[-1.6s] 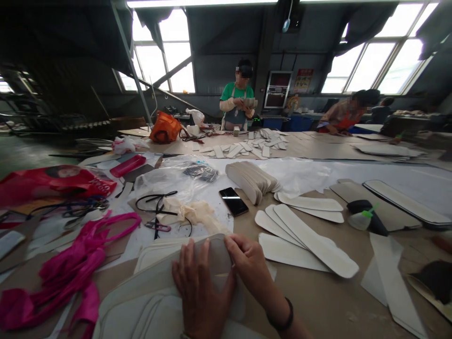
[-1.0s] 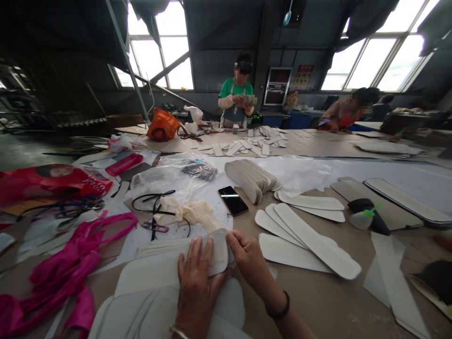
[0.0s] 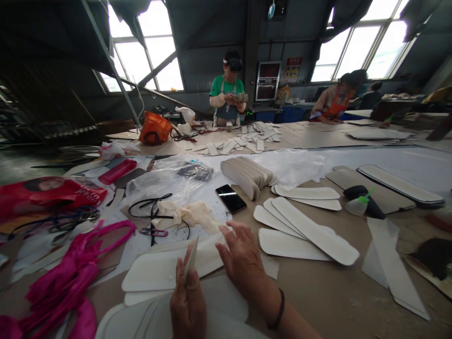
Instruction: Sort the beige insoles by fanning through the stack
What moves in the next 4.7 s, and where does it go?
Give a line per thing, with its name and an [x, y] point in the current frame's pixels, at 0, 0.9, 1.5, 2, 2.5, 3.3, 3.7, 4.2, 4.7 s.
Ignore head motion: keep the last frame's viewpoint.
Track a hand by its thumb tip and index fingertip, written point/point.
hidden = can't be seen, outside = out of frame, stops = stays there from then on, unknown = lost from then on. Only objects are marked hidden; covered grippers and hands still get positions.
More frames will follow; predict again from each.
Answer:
stack of beige insoles: [162, 318] [162, 318] [162, 318] [162, 318] [162, 318] [162, 318] [167, 324] [174, 332] outside
single off-white insole: [173, 266] [177, 266] [175, 267] [177, 266] [176, 265] [175, 267] [177, 269] [180, 271] [182, 274]
left hand: [190, 272]/[189, 251] [197, 271]/[200, 247] [202, 271]/[203, 248] [205, 271]/[205, 248] stops
right hand: [218, 244]/[216, 233] [232, 233]/[232, 236] [229, 239]/[227, 243] [228, 243]/[228, 248] [241, 218]/[240, 225] [250, 211]/[247, 220] unknown

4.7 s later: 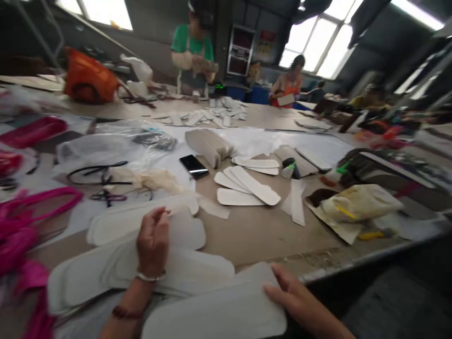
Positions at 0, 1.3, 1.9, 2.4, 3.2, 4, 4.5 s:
stack of beige insoles: [145, 266] [150, 273] [145, 259] [158, 274] [147, 287] [149, 286] [149, 290]
left hand: [163, 214]/[161, 209] [147, 303]/[150, 259] [121, 311]/[115, 238] [108, 322]/[102, 288] [111, 321]/[107, 289] [115, 325]/[99, 304] [111, 326]/[99, 304]
right hand: [264, 284]/[259, 278] [204, 266]/[206, 251] [179, 242]/[181, 222] [192, 267]/[197, 232] [208, 248]/[203, 244] [207, 286]/[200, 271] [204, 295]/[200, 278]

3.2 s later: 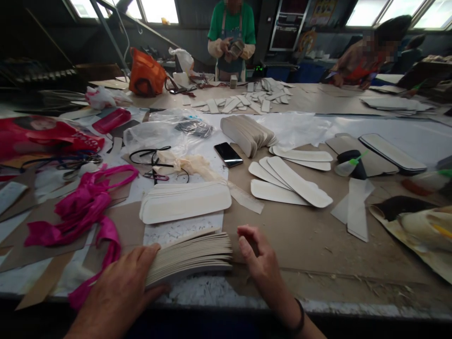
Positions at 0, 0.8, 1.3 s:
left hand: [159, 277]/[157, 251] [162, 281]/[151, 260] [159, 281]/[152, 261]
right hand: [243, 240]/[237, 234] [240, 278]/[234, 261] [236, 285]/[233, 268]

